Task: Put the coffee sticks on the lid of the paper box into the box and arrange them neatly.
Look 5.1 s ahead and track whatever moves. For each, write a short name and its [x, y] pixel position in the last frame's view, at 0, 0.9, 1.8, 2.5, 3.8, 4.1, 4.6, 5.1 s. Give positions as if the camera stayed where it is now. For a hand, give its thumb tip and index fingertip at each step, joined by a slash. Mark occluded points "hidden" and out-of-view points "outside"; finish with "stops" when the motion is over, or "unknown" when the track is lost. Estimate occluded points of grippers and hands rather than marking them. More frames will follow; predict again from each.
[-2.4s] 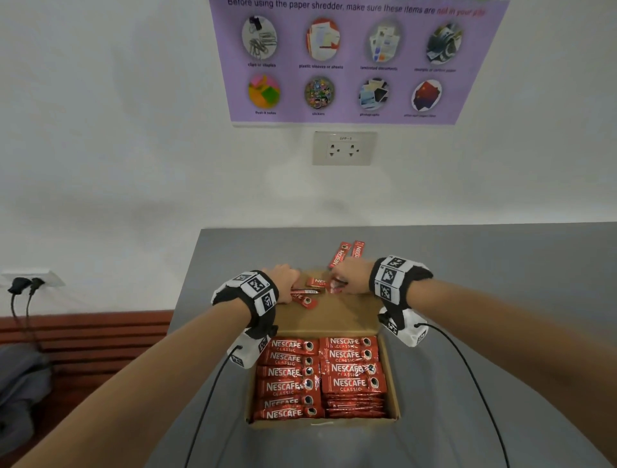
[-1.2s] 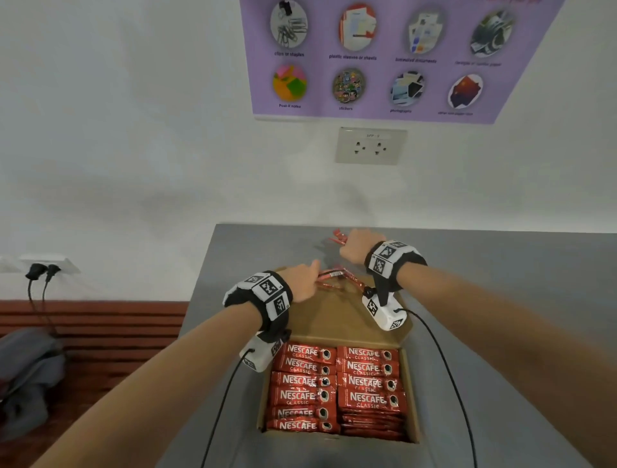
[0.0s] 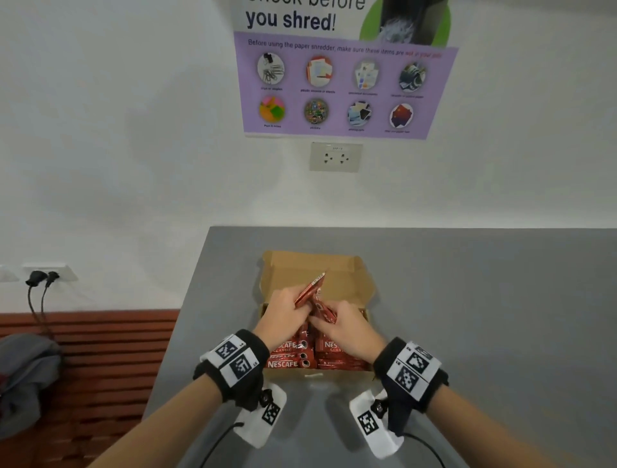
red Nescafe coffee sticks: [309, 290] [284, 266] [322, 309] [327, 333] [323, 307] [327, 316] [325, 309] [324, 320]
bunch of red Nescafe coffee sticks: [325, 310] [343, 299] [363, 312] [371, 338] [350, 293] [358, 303] [371, 306] [363, 310]
left hand: [311, 297]/[316, 309] [294, 274]/[312, 289] [328, 324]/[328, 327] [327, 344]/[325, 346] [324, 308]/[327, 320] [327, 319]/[329, 316] [323, 312]/[330, 297] [318, 320]/[319, 313]
right hand: [309, 317]/[314, 327] [336, 302]/[343, 310] [340, 326]/[348, 325] [356, 348]/[362, 350] [330, 294]/[332, 288] [340, 311]/[341, 300] [354, 308]/[348, 291] [342, 322]/[345, 311]

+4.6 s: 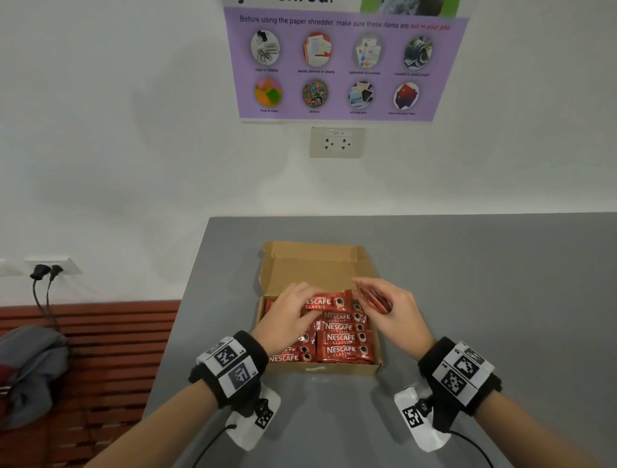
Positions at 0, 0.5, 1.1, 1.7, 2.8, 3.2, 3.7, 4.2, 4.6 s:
red Nescafe coffee sticks: [326, 302] [325, 313] [312, 291] [305, 288] [292, 286] [283, 290] [284, 301] stops
bunch of red Nescafe coffee sticks: [373, 298] [365, 302] [378, 333] [360, 327] [309, 268] [315, 279] [301, 284] [303, 280] [312, 290]
left hand: [324, 305]/[331, 290] [319, 313]/[320, 306] [310, 298]/[310, 296] [300, 291]/[302, 296] [297, 291]/[296, 287] [283, 289]/[277, 284] [280, 299]/[280, 288] [282, 305]/[283, 298] [296, 276]/[303, 277]
right hand: [356, 301]/[350, 284] [344, 315]/[347, 303] [369, 349]/[372, 351] [347, 341]/[348, 338] [295, 277]/[293, 274] [303, 292]/[302, 288] [299, 299]/[298, 297] [304, 294]/[304, 290] [305, 295]/[305, 294]

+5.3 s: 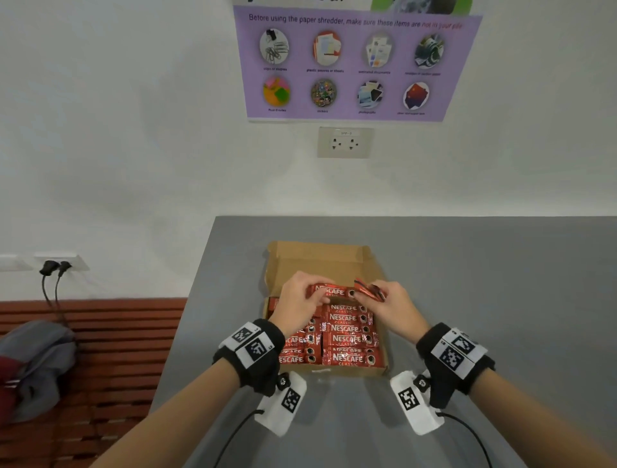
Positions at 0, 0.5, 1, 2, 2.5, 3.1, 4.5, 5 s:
bunch of red Nescafe coffee sticks: [368, 290] [380, 300] [380, 303] [337, 285] [332, 292] [312, 294] [312, 298] [311, 282]
red Nescafe coffee stick: [333, 291] [349, 310] stops
red Nescafe coffee stick: hidden hidden hidden [309, 293] [310, 302] [291, 277] [306, 293] [311, 289]
left hand: [326, 288]/[334, 281] [343, 315]/[344, 300] [346, 306]/[349, 300] [297, 286]/[299, 287] [312, 298]/[311, 289] [292, 264]/[291, 264] [313, 292]/[318, 278] [298, 287]/[300, 285]
right hand: [351, 295]/[357, 301] [368, 305]/[375, 313] [369, 307]/[379, 315] [320, 283]/[322, 297] [318, 293]/[321, 301] [295, 296]/[295, 298] [303, 311]/[305, 261] [322, 288]/[326, 306]

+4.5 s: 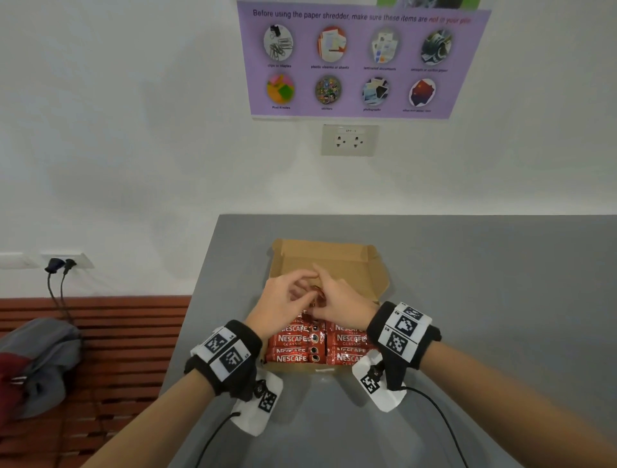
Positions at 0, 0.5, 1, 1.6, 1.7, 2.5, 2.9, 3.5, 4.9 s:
bunch of red Nescafe coffee sticks: [316, 297] [315, 281] [353, 264] [376, 295] [374, 296] [342, 292] [325, 297] [316, 276] [298, 313]
red Nescafe coffee stick: [310, 292] [316, 289] [319, 287] [354, 312] stops
left hand: [317, 291]/[323, 277] [303, 286]/[304, 284] [295, 281]/[300, 266] [338, 301]/[340, 300] [337, 302]/[339, 301] [337, 285]/[338, 282] [308, 293]/[311, 294] [300, 279]/[300, 263] [285, 317]/[285, 310]
right hand: [307, 311]/[309, 260] [327, 287]/[330, 306] [363, 265]/[355, 264] [367, 310]/[373, 316] [366, 310]/[373, 317] [351, 284]/[338, 274] [329, 297]/[327, 293] [330, 278]/[329, 264] [317, 321]/[314, 319]

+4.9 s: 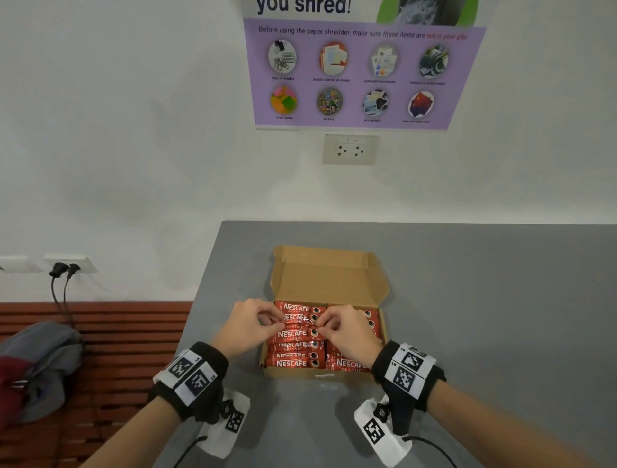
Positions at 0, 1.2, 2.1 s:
brown cardboard box: [327, 319] [327, 319] [316, 267]
left hand: [286, 322]/[286, 314] [259, 323]/[265, 324] [266, 281]/[269, 274]
right hand: [317, 326]/[314, 324] [393, 335]/[400, 318] [364, 276]/[355, 282]

